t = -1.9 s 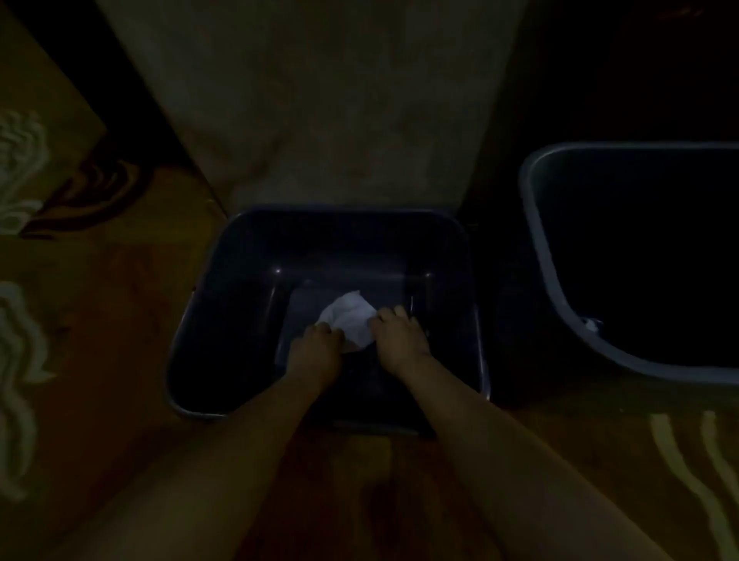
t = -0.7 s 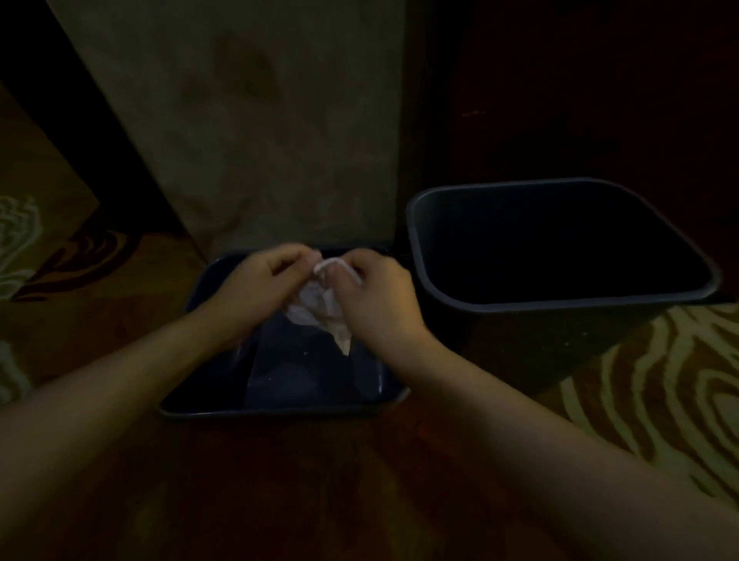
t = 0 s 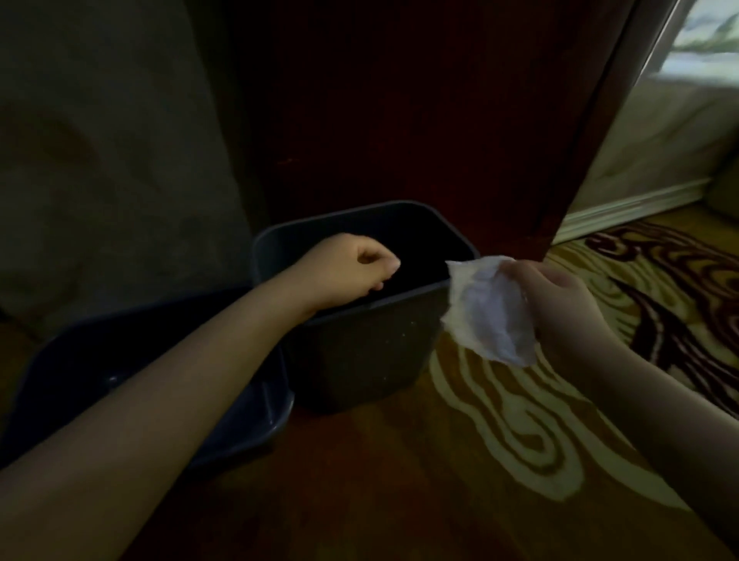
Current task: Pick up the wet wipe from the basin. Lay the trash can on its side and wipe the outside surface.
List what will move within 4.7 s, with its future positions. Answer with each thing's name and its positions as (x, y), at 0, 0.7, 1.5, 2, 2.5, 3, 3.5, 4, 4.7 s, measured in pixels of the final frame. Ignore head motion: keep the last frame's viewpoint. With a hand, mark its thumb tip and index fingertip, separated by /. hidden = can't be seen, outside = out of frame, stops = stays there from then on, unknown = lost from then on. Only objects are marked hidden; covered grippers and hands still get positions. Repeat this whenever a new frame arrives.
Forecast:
white wet wipe: (491, 310) (489, 364) (452, 283) (536, 350) (382, 364) (464, 385) (497, 321) (453, 310) (393, 390)
gray plastic trash can: (360, 315) (377, 331) (493, 388) (457, 390) (453, 393) (449, 388) (443, 387) (441, 382) (450, 383)
left hand: (398, 260)/(406, 257) (411, 285)/(412, 278) (425, 282)/(442, 302) (380, 308)/(392, 326) (368, 311)/(380, 331) (365, 310)/(378, 330) (372, 303)/(381, 314) (368, 292)/(379, 309) (380, 298)/(390, 304)
right hand: (504, 259)/(486, 281) (518, 331)/(493, 339) (432, 306)/(442, 273) (523, 363)/(527, 339) (376, 393)/(377, 343) (448, 409)/(453, 367) (507, 329)/(496, 324) (461, 312)/(464, 297) (380, 433)/(381, 381)

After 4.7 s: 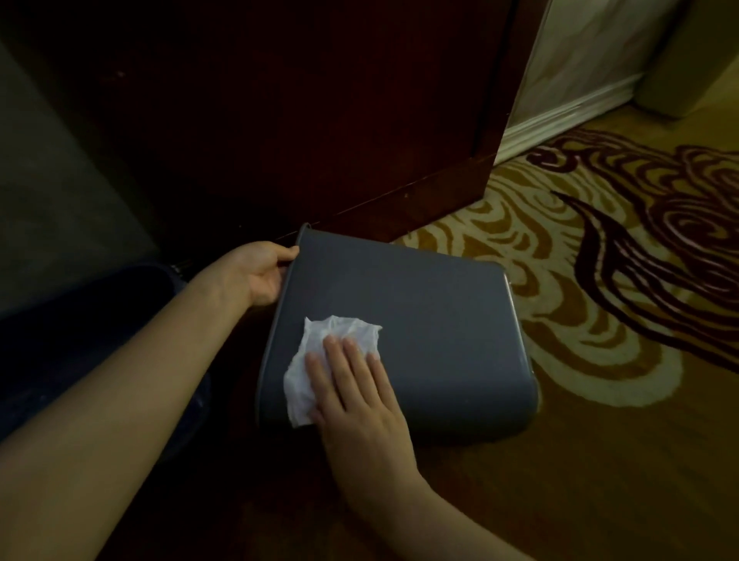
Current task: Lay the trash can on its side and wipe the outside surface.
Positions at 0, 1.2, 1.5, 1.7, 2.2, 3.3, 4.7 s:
white wet wipe: (328, 361) (527, 286) (509, 174) (360, 216) (375, 281) (418, 236) (318, 237)
gray plastic trash can: (395, 338) (407, 324) (390, 273) (392, 299) (398, 320) (394, 319) (420, 328)
left hand: (303, 253)/(315, 259) (327, 176)/(348, 184) (269, 215)/(298, 206) (258, 281)/(278, 266) (275, 211)/(291, 221) (276, 221)/(292, 223) (307, 239)/(333, 237)
right hand: (319, 414)/(313, 353) (539, 301)/(524, 271) (521, 192)/(503, 191) (367, 235)/(363, 191) (375, 315)/(361, 264) (422, 246)/(420, 212) (326, 258)/(317, 223)

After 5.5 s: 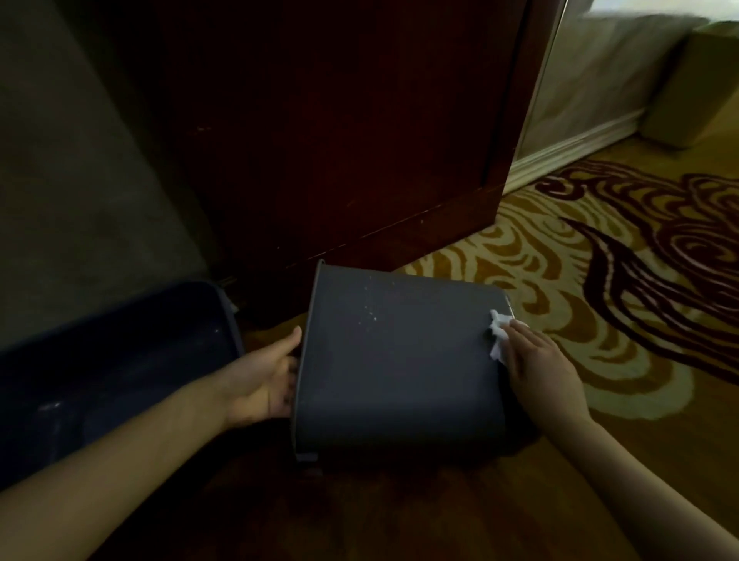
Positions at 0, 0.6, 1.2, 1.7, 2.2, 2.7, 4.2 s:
white wet wipe: (501, 334) (368, 315) (459, 283) (373, 276) (483, 294) (519, 266) (508, 299)
gray plastic trash can: (406, 364) (411, 363) (404, 360) (409, 359) (409, 360) (401, 308) (399, 340)
left hand: (305, 325)/(332, 362) (312, 321)/(322, 315) (315, 286)/(320, 288) (317, 275)/(325, 274) (335, 258)/(336, 264) (324, 197)/(337, 199) (299, 258)/(317, 259)
right hand: (503, 340)/(504, 320) (366, 334)/(360, 298) (465, 290)/(464, 263) (374, 279)/(368, 261) (489, 294)/(485, 278) (525, 266)/(522, 248) (513, 290)/(509, 272)

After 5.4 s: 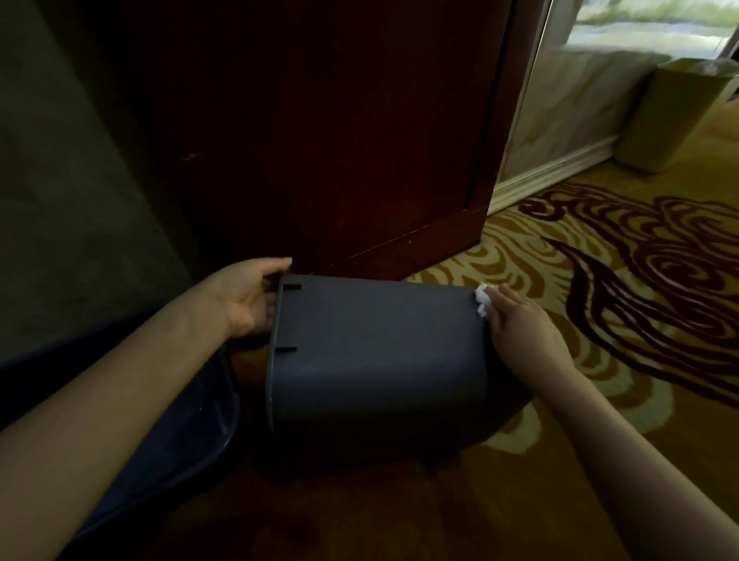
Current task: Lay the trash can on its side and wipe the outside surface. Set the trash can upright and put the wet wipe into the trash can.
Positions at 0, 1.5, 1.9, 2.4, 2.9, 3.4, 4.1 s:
white wet wipe: (484, 301) (423, 386) (479, 372) (466, 318) (486, 282) (436, 229) (436, 270)
gray plastic trash can: (390, 368) (387, 383) (383, 390) (385, 391) (401, 374) (346, 304) (330, 292)
left hand: (298, 266)/(305, 281) (280, 441)/(305, 415) (293, 393)/(307, 388) (295, 351)/(306, 346) (329, 300)/(335, 300) (373, 260)/(379, 237) (379, 294)/(386, 286)
right hand: (490, 302)/(486, 280) (424, 394)/(420, 358) (484, 376)/(476, 348) (468, 308)/(461, 304) (482, 255)/(469, 264) (426, 205)/(406, 194) (411, 238)/(399, 238)

